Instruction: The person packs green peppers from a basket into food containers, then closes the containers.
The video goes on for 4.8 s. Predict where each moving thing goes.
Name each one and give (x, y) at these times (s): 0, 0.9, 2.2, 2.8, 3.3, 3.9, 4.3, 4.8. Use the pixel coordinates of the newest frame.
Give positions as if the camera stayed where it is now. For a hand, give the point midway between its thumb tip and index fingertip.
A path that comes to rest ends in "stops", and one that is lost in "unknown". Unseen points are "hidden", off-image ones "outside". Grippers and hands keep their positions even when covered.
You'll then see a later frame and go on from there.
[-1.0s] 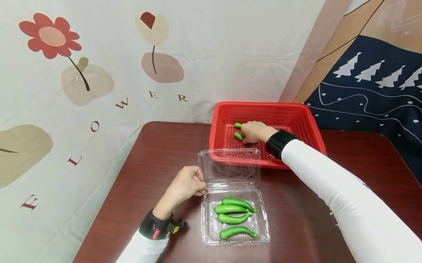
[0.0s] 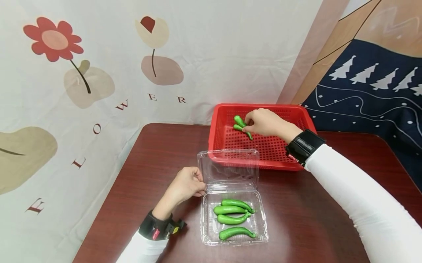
thick green pepper: (241, 122) (246, 119) (234, 188) (230, 212) (230, 215) stops
right hand: (247, 130) (250, 128) (237, 194) (235, 218) (237, 221) (237, 218) (234, 188) (239, 131)

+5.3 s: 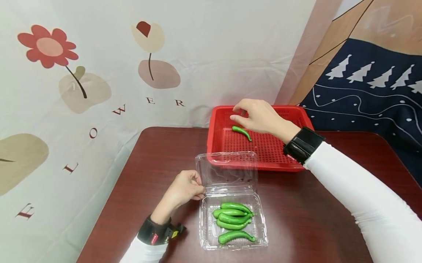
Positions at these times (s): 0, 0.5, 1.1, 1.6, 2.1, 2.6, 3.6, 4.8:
slender curved green pepper: (243, 131) (243, 131) (241, 131) (240, 129) (243, 121) (244, 118) (247, 123) (231, 197)
right hand: (235, 116) (236, 124) (247, 136) (248, 134) (249, 125) (250, 124) (256, 131) (239, 202)

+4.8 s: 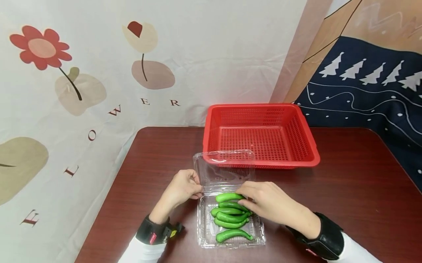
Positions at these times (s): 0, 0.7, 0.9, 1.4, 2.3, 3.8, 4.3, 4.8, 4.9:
slender curved green pepper: (230, 197) (229, 206) (229, 205) (249, 192) stops
clear plastic clamshell container: (229, 204) (229, 203) (228, 203) (231, 203) (243, 198) (247, 203) stops
left hand: (201, 189) (201, 189) (201, 189) (203, 187) (215, 184) (220, 184) (220, 186) (213, 189) (212, 193)
right hand: (238, 201) (239, 212) (240, 213) (246, 197) (274, 158) (285, 206) (282, 228) (281, 234) (280, 235)

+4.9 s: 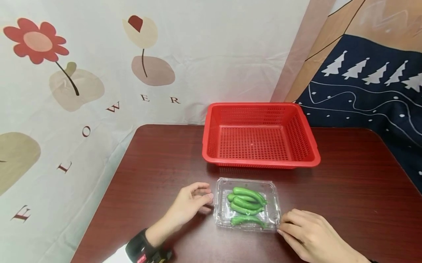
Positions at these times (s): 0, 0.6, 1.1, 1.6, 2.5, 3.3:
left hand: (212, 193) (220, 222) stops
right hand: (281, 237) (282, 238) (289, 220) (286, 227) (282, 235) (282, 236)

